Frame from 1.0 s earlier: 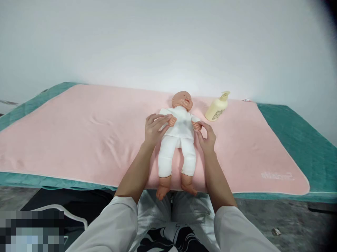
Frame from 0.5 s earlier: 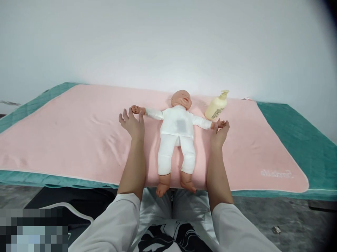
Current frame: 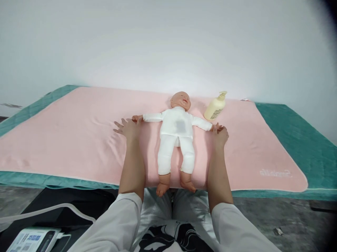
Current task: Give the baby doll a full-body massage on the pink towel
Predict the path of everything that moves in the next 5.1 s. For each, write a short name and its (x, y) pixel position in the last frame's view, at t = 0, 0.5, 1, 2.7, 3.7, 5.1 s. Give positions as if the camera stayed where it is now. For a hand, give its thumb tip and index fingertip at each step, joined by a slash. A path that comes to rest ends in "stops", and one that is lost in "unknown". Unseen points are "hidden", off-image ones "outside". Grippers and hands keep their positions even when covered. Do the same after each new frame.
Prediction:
left hand: (140, 117)/(133, 120) (152, 115)/(144, 108) (172, 127)/(177, 126) unknown
right hand: (216, 126)/(217, 126) (202, 127)/(206, 119) (187, 133)/(184, 127) (215, 124)/(224, 120) (187, 134)/(185, 126) (222, 125)/(220, 126)

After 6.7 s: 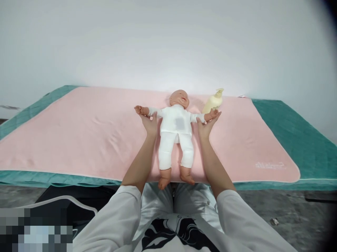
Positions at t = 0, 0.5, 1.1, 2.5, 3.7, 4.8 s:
left hand: (155, 111)/(140, 106) (159, 106)/(144, 95) (161, 108)/(155, 100) (154, 126)/(147, 122) (145, 117)/(130, 111) (162, 108)/(159, 99)
right hand: (199, 118)/(219, 111) (197, 108)/(203, 100) unknown

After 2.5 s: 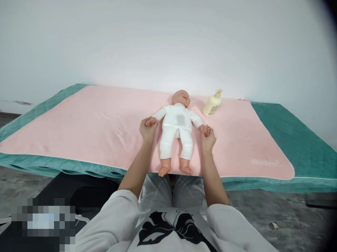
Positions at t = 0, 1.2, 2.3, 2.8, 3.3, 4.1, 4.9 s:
left hand: (157, 121)/(151, 118) (149, 112)/(137, 107) (165, 107)/(163, 98) (167, 101)/(160, 93) (159, 101)/(150, 97) (156, 123)/(150, 118) (157, 122)/(147, 114)
right hand: (203, 129)/(206, 126) (205, 115)/(210, 111) (193, 108)/(193, 101) (193, 106)/(198, 98) (200, 108)/(208, 102) (200, 129)/(204, 123) (200, 126)/(211, 122)

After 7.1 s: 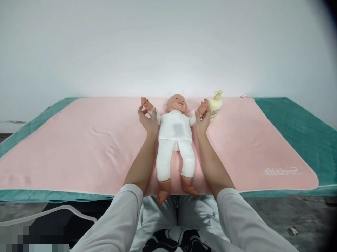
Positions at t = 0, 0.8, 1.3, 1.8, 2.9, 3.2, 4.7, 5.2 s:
left hand: (154, 110)/(142, 106) (149, 128)/(135, 125) (152, 137)/(145, 133) (154, 140)/(148, 134) (154, 140)/(148, 134) (152, 138)/(143, 133) (164, 111)/(161, 111) (159, 108)/(149, 102)
right hand: (197, 112)/(205, 104) (200, 132)/(205, 125) (201, 140)/(201, 134) (200, 141)/(200, 136) (200, 143)/(202, 134) (201, 140)/(208, 132) unknown

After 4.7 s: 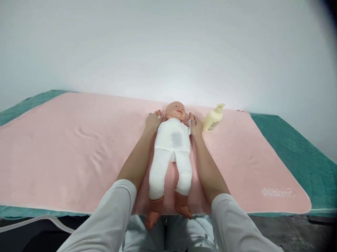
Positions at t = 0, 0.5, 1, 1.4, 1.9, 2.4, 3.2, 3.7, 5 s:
left hand: (163, 117)/(159, 116) (158, 113)/(149, 105) (145, 127)/(130, 122) (146, 141)/(130, 135) (147, 148)/(143, 142) (148, 148)/(143, 142) (130, 139)/(131, 136) (131, 135)/(132, 135) (130, 135)/(130, 135)

